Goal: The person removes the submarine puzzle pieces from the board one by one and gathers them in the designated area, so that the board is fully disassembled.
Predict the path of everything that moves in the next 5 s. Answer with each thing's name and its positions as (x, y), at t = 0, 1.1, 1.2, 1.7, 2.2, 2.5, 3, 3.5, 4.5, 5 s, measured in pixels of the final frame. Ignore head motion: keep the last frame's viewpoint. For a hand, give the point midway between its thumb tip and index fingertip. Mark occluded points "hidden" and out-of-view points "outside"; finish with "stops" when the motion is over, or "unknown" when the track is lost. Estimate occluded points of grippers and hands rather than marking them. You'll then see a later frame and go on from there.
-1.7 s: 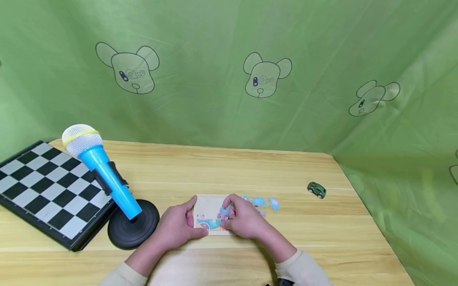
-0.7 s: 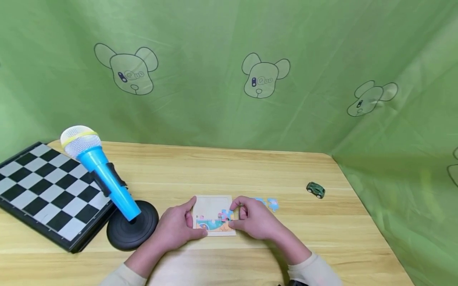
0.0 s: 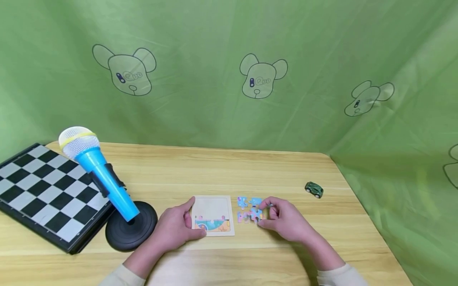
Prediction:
blue and pink puzzle piece: (255, 214) (273, 219) stops
orange and teal corner puzzle piece with white arc: (201, 225) (201, 225) (201, 225) (201, 225) (201, 225) (201, 225) (201, 224) (201, 223) (214, 224) (237, 232)
right hand: (269, 215) (287, 219) (285, 218) (256, 217) (227, 216) (218, 218) (216, 222) (215, 221) (227, 224) (250, 233)

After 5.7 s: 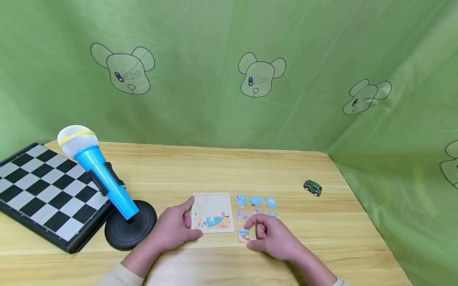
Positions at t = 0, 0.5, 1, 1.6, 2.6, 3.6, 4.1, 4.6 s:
teal edge puzzle piece: (213, 222) (213, 222) (213, 222) (213, 221) (211, 222) (210, 222) (230, 223) (249, 227)
right hand: (256, 235) (238, 221) (229, 221) (229, 221) (228, 220) (225, 223) (243, 224) (262, 228)

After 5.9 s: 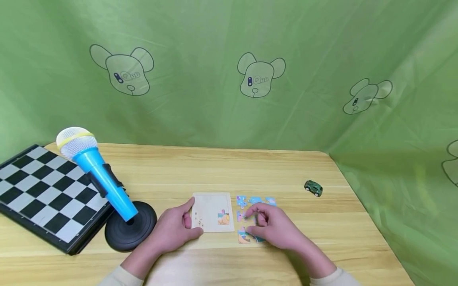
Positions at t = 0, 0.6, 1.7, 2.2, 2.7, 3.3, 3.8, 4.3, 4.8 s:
mostly orange corner puzzle piece: (223, 218) (223, 218) (231, 219) (252, 222) (265, 226) (277, 234) stops
right hand: (257, 222) (236, 216) (243, 219) (264, 222) (278, 227) (288, 233) stops

